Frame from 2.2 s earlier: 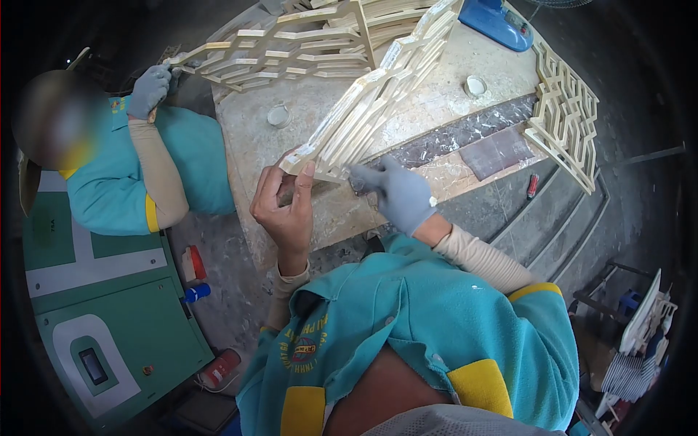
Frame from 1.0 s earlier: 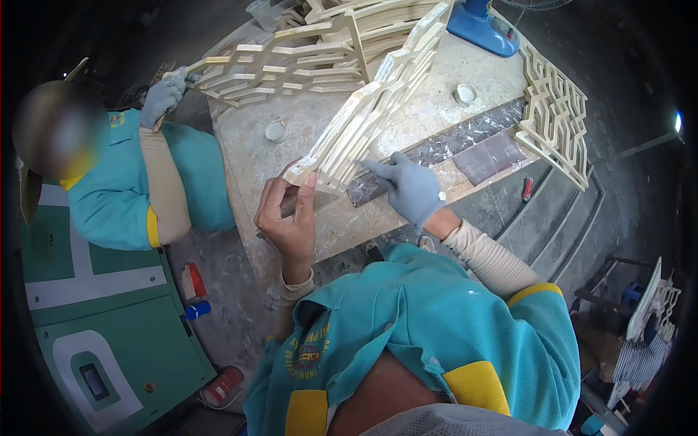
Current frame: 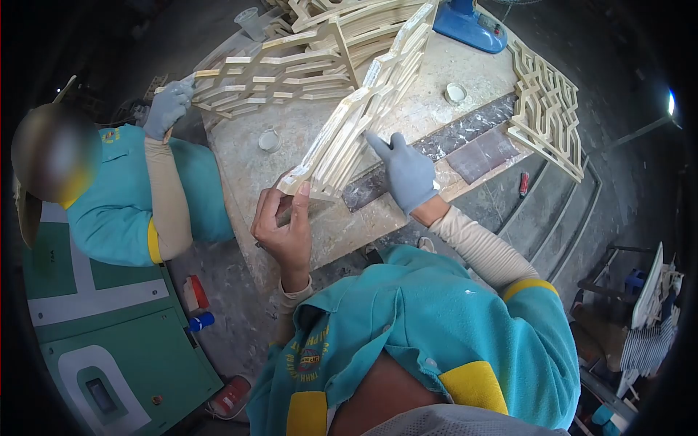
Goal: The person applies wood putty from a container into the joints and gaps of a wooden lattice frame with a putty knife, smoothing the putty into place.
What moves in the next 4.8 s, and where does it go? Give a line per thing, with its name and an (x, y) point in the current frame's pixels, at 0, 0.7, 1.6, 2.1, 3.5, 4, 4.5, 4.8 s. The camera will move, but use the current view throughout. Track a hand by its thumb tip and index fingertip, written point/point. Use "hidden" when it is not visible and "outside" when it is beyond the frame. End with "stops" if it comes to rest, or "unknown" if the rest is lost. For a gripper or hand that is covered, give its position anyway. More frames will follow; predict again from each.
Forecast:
wooden lattice frame: (362, 112) (358, 117) (350, 121) (351, 120) (341, 120) (345, 121) stops
small putty knife: (395, 157) (384, 183) (387, 177) (383, 171) (368, 194) (369, 196) (378, 177) (372, 190)
left hand: (302, 183)/(295, 189) (297, 184)/(292, 186) (287, 184)/(279, 180) (288, 187)/(281, 186) (271, 176)/(265, 172) (283, 184)/(276, 183) (289, 181)/(282, 180) (286, 178)/(280, 177)
right hand: (390, 160)/(374, 135) (376, 185)/(351, 164) (390, 186)/(369, 161) (377, 179)/(357, 154) (370, 202)/(345, 178) (365, 200)/(341, 174) (371, 186)/(355, 162) (368, 193)/(347, 168)

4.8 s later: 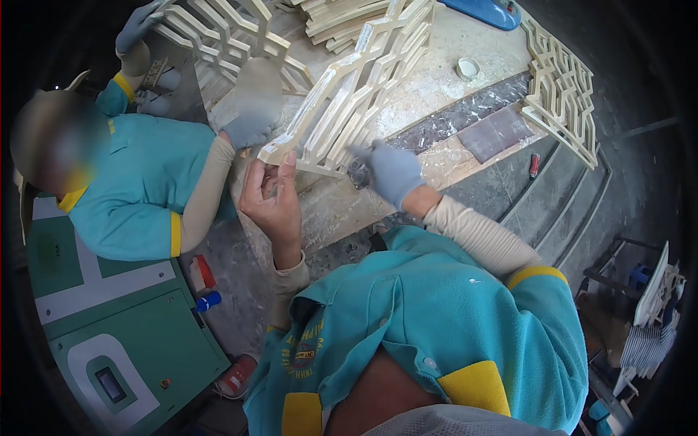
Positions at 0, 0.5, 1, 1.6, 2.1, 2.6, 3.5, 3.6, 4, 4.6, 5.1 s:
wooden lattice frame: (354, 89) (353, 91) (355, 91) (353, 90) (349, 88) (350, 86) (352, 82) (352, 80) (360, 81) (368, 90) (379, 85)
small putty knife: (381, 166) (379, 167) (377, 173) (377, 183) (377, 172) (377, 176) (398, 146) (394, 145) (388, 151) (409, 136) (405, 138)
left hand: (287, 154)/(281, 153) (287, 153)/(280, 152) (287, 154)/(280, 152) (283, 155)/(276, 151) (278, 150)/(271, 144) (280, 154)/(275, 149) (267, 145)/(257, 137) (267, 143)/(257, 135) (272, 154)/(265, 151) (290, 169)/(278, 160) (300, 175)/(287, 164)
right hand: (376, 170)/(353, 142) (372, 175)/(352, 156) (368, 178)/(348, 158) (361, 175)/(357, 182) (374, 171)/(344, 151) (374, 184)/(349, 157) (385, 156)/(375, 132) (380, 152)/(376, 129) (383, 154)/(375, 126) (409, 144)/(393, 120) (403, 144)/(380, 121)

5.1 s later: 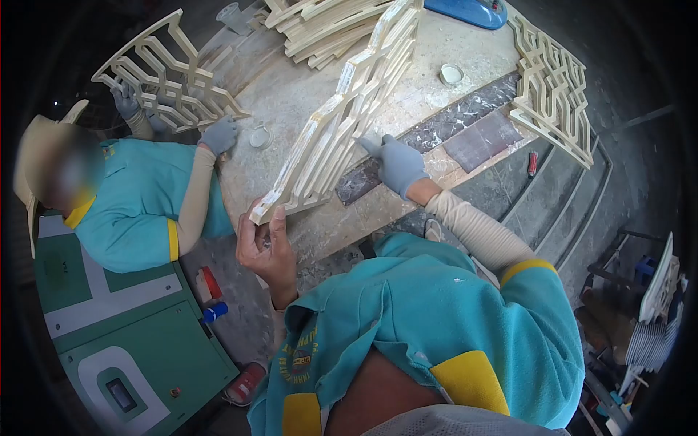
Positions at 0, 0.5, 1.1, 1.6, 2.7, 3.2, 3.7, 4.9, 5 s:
small putty knife: (386, 155) (467, 75) (462, 76) (451, 107) (393, 145) (387, 150) (411, 126) (408, 124) (401, 131)
left hand: (277, 208)/(266, 197) (277, 212)/(265, 200) (279, 212)/(265, 202) (264, 205)/(253, 194) (277, 209)/(264, 199) (279, 211)/(267, 199) (266, 217)/(253, 206) stops
right hand: (385, 161)/(361, 140) (470, 72)/(476, 73) (460, 76)/(467, 72) (444, 110)/(434, 102) (386, 149)/(369, 137) (381, 155)/(367, 145) (402, 129)/(392, 114) (401, 128)/(387, 115) (395, 135)/(382, 124)

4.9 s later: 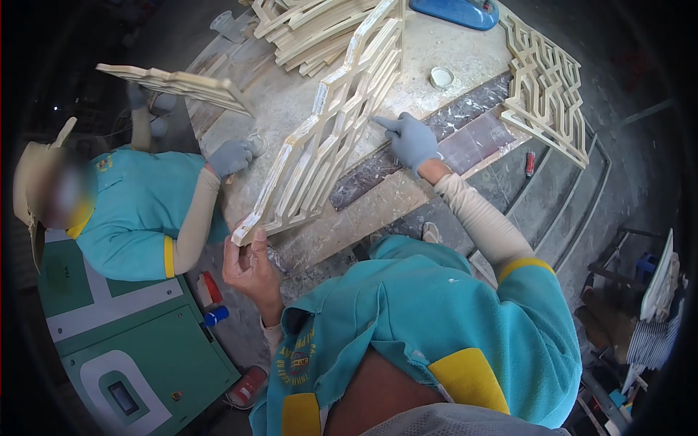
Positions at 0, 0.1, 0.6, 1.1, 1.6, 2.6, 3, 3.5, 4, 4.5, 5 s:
wooden lattice frame: (329, 128) (330, 126) (330, 125) (329, 129) (326, 130) (320, 132) (320, 132) (323, 129) (342, 120) (342, 118) (316, 131)
small putty knife: (397, 130) (390, 137) (392, 144) (391, 138) (391, 137) (380, 164) (380, 160) (384, 157) (459, 83) (453, 83) (437, 116)
left hand: (256, 229)/(246, 219) (258, 230)/(246, 219) (260, 232)/(246, 220) (260, 238)/(245, 225) (258, 236)/(248, 226) (255, 232)/(246, 222) (258, 233)/(247, 221) (258, 234)/(246, 221) (273, 227)/(259, 210) (269, 223)/(256, 207) (252, 208)/(239, 195)
right hand: (390, 133)/(376, 121) (385, 141)/(372, 130) (388, 145)/(381, 139) (386, 143)/(366, 128) (384, 141)/(368, 130) (377, 165)/(353, 145) (376, 163)/(358, 145) (381, 160)/(358, 144) (459, 81)/(466, 82) (456, 82)/(459, 77) (431, 117)/(425, 116)

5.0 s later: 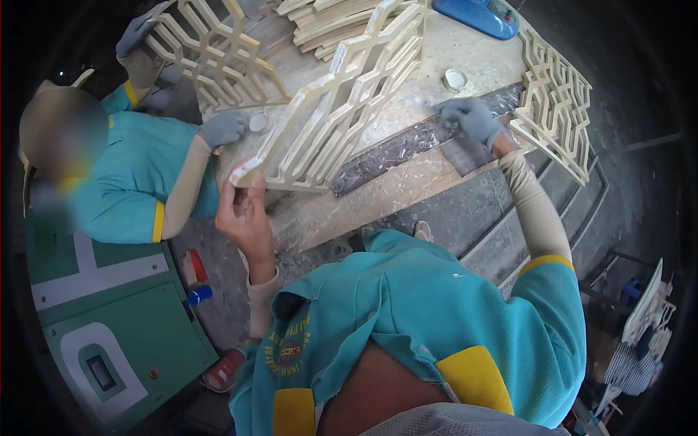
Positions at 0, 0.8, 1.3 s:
small putty knife: (449, 113) (380, 150) (370, 167)
right hand: (444, 113)/(437, 112) (385, 155)/(356, 152) (371, 171)/(347, 164)

